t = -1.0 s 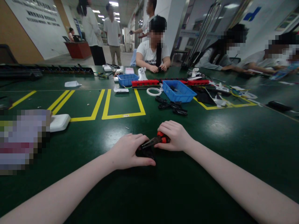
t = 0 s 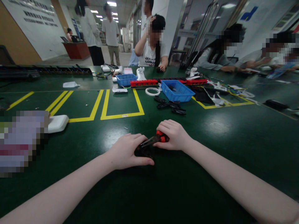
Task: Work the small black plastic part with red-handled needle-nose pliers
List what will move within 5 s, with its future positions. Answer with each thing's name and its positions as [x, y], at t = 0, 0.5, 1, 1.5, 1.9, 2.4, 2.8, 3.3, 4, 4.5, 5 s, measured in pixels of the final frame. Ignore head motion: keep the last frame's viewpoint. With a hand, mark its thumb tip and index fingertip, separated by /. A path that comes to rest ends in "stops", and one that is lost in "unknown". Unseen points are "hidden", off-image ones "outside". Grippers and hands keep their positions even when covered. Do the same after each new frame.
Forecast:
red-handled needle-nose pliers: [158, 138] [159, 137] [158, 137] [157, 137] [158, 137] [158, 137] [158, 137] [159, 136] [162, 137] [169, 132] [170, 135]
small black plastic part: [143, 151] [143, 150] [143, 149] [143, 150] [143, 149] [143, 151] [142, 149] [142, 150] [141, 144] stops
left hand: [155, 163]/[146, 149] [155, 161]/[146, 148] [155, 158]/[144, 148] [155, 160]/[144, 148] [155, 160]/[145, 148] [155, 161]/[144, 148] [155, 159]/[146, 146] [154, 158]/[146, 144] [155, 150]/[148, 141] [152, 155]/[146, 135] [150, 155]/[145, 134]
right hand: [152, 144]/[158, 135] [152, 143]/[158, 134] [152, 142]/[157, 134] [152, 142]/[157, 134] [152, 142]/[158, 134] [152, 142]/[157, 133] [152, 142]/[157, 133] [152, 141]/[157, 132] [171, 141]/[164, 125] [174, 137]/[171, 123] [173, 138]/[170, 125]

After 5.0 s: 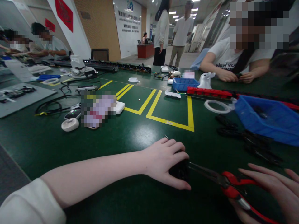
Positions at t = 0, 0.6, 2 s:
red-handled needle-nose pliers: [229, 184] [243, 178] [229, 182]
small black plastic part: [179, 169] [177, 162] [179, 163]
left hand: [187, 190]/[188, 159] [184, 177]/[189, 156] [178, 166]/[182, 164]
right hand: [234, 191]/[238, 171] [246, 193]/[247, 169] [239, 198]/[240, 175]

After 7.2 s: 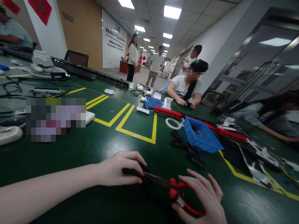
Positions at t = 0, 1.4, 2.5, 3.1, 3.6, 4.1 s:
red-handled needle-nose pliers: [172, 187] [172, 178] stops
small black plastic part: [137, 173] [141, 177] [150, 200] [150, 199] [148, 203] [150, 205]
left hand: [139, 181]/[143, 177] [136, 183]/[145, 182] [147, 207]/[151, 208] [147, 202]/[151, 206] [144, 215]/[159, 200] [146, 213]/[153, 208]
right hand: [175, 197]/[180, 178] [174, 193]/[174, 173] [161, 212]/[156, 211] [160, 205]/[156, 209] [166, 204]/[162, 208] [164, 208]/[161, 213]

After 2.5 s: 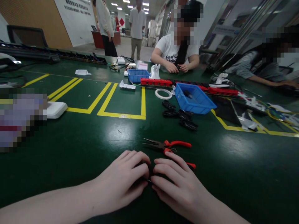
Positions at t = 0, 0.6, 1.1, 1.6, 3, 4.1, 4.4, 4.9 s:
red-handled needle-nose pliers: [167, 147] [167, 147] [167, 147] [167, 147] [165, 147] [167, 155] stops
small black plastic part: [145, 174] [145, 173] [143, 177] [146, 178] [138, 161] [133, 153] stops
left hand: [143, 180]/[147, 181] [142, 176]/[146, 178] [140, 188]/[154, 171] [142, 186]/[149, 180] [134, 165]/[142, 163] [132, 156]/[140, 154] stops
right hand: [156, 182]/[152, 182] [154, 176]/[151, 181] [160, 174]/[157, 178] [159, 178]/[157, 183] [170, 158]/[169, 138] [171, 164]/[172, 144] [169, 167]/[171, 146] [170, 166]/[170, 145]

